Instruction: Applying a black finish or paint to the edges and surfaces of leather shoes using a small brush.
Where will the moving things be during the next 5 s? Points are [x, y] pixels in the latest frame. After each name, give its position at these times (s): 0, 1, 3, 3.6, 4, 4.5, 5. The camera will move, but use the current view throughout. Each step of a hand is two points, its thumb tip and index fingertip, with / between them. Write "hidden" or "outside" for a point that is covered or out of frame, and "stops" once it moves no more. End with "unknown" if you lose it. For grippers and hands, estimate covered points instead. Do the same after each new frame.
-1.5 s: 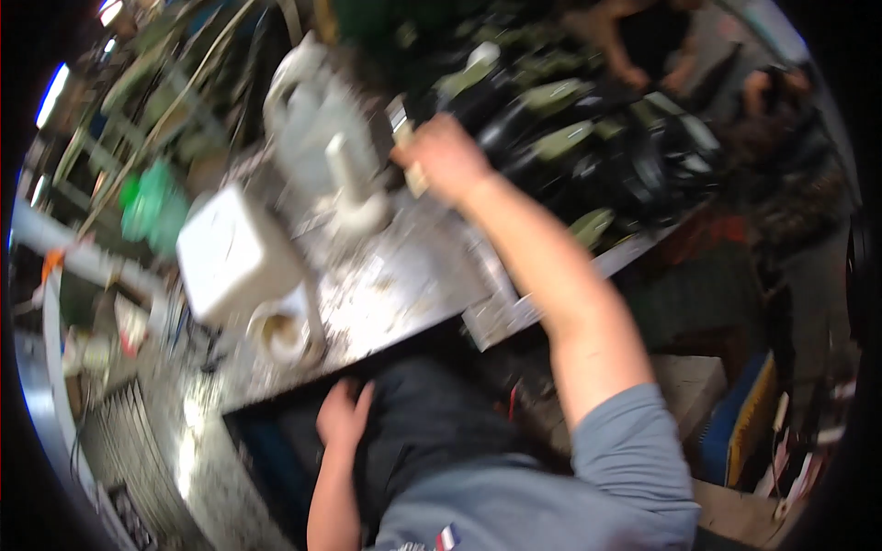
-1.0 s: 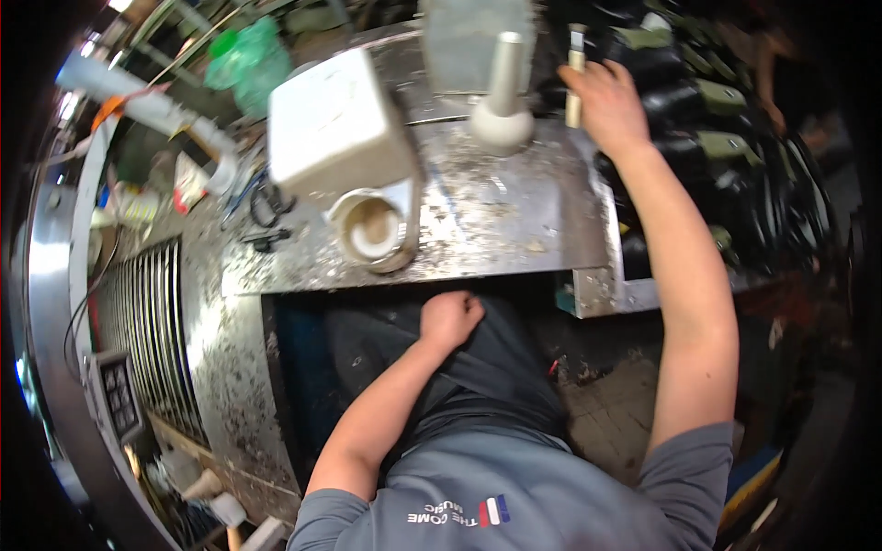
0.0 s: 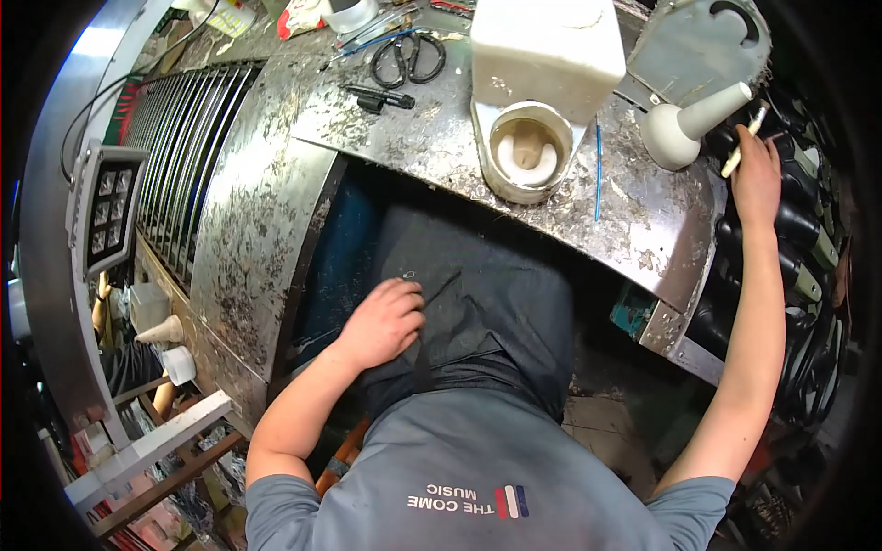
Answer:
small brush with cream handle: [744, 141] [821, 390] [574, 170] [587, 202] [590, 204] [580, 219] [513, 297]
black leather shoe on green last: [744, 149] [660, 399] [364, 333] [342, 321] [340, 357] [319, 332] [323, 330]
left hand: [414, 334]/[421, 322] [471, 421]/[513, 285] [362, 395]/[380, 317] [385, 380]/[372, 323] [327, 334]/[317, 317] [314, 343]/[316, 355] [315, 357]/[328, 381]
right hand: [741, 157]/[741, 124] [789, 473]/[831, 320] [565, 171]/[571, 154] [575, 197]/[578, 174] [576, 201]/[579, 171] [565, 221]/[569, 189] [497, 319]/[497, 272]

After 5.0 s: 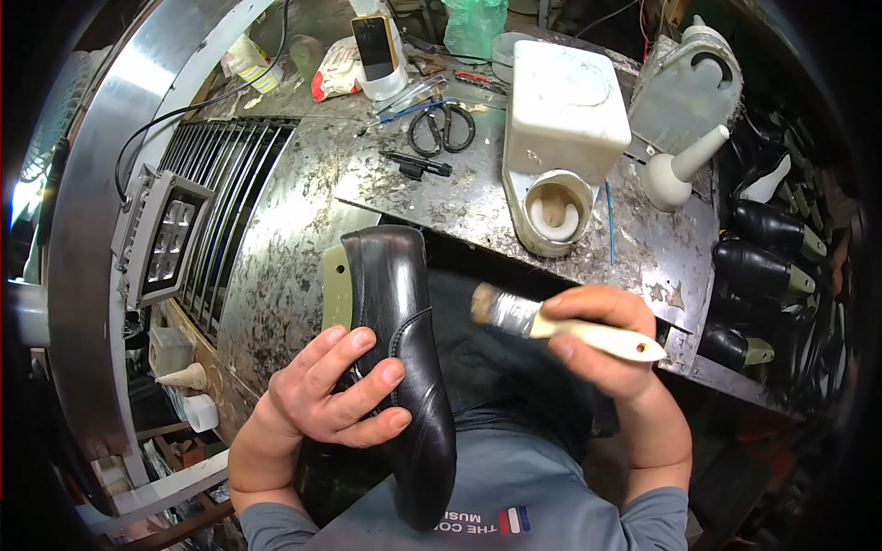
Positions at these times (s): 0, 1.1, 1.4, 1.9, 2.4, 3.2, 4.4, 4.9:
small brush with cream handle: [565, 326] [557, 425] [559, 447] [562, 453] [545, 421] [528, 362] [615, 228] [605, 251]
black leather shoe on green last: [401, 369] [400, 353] [396, 351] [402, 352] [419, 355] [419, 366] [403, 369] [400, 362]
left hand: [386, 396]/[415, 411] [374, 348]/[390, 340] [357, 323]/[366, 300] [380, 331]/[354, 277] [432, 417]/[416, 323] [417, 439]/[443, 368] [363, 374]/[409, 340] [370, 379]/[409, 335]
right hand: [553, 346]/[552, 308] [536, 441]/[526, 418] [536, 461]/[526, 439] [544, 467]/[532, 446] [528, 437]/[505, 401] [503, 371]/[491, 344] [599, 224]/[601, 206] [586, 251]/[589, 226]

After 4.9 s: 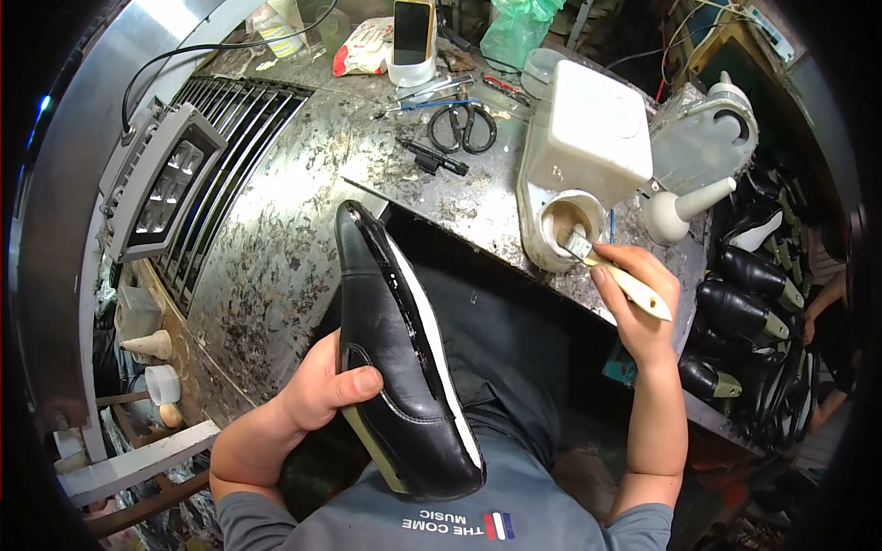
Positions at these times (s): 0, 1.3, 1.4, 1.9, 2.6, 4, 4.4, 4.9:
small brush with cream handle: [613, 273] [577, 444] [583, 449] [586, 448] [543, 403] [630, 332] [635, 324] [583, 310]
black leather shoe on green last: [404, 358] [403, 360] [408, 368] [437, 382] [413, 413] [238, 262] [211, 148] [225, 141]
left hand: [377, 374]/[411, 330] [366, 341]/[411, 321] [358, 332]/[411, 320] [397, 330]/[462, 332] [466, 390]/[495, 379] [236, 260]/[230, 248] [213, 170]/[193, 156] [207, 148]/[186, 141]
right hand: [595, 270]/[601, 247] [543, 456]/[538, 442] [546, 460]/[542, 447] [553, 473]/[534, 447] [503, 430]/[481, 420] [645, 347]/[629, 320] [651, 332]/[639, 315] [587, 330]/[573, 294]

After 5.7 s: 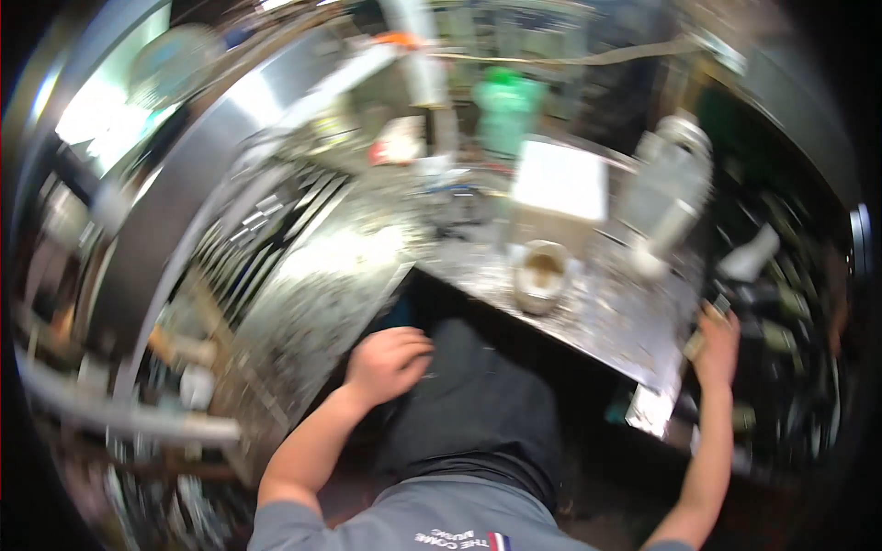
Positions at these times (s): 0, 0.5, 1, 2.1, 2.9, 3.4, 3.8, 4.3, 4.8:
small brush with cream handle: [706, 328] [692, 328] [657, 329] [587, 282] [566, 314] [503, 358] [498, 376] [501, 412] [500, 410]
black leather shoe on green last: hidden hidden [594, 422] [408, 395] [403, 376] [403, 372] [400, 365] [401, 350] [404, 351]
left hand: [423, 359]/[425, 350] [452, 397]/[450, 391] [496, 446]/[571, 387] [396, 440]/[425, 394] [390, 378]/[402, 370] [388, 399]/[408, 395] [387, 387]/[406, 380] [383, 339]/[395, 325] [371, 329]/[385, 291]

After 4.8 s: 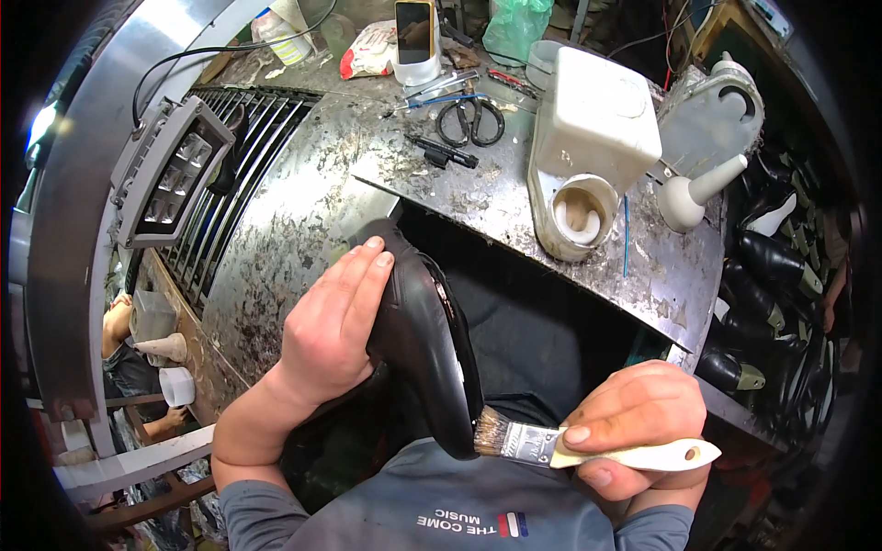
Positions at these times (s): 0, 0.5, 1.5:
small brush with cream handle: [593, 449] [604, 436] [569, 369]
black leather shoe on green last: [422, 337] [438, 341] [449, 361]
left hand: [371, 310]/[387, 257] [434, 377]/[422, 282] [444, 434]/[472, 372]
right hand: [569, 469]/[573, 441] [579, 461]/[585, 425] [544, 376]/[542, 352]

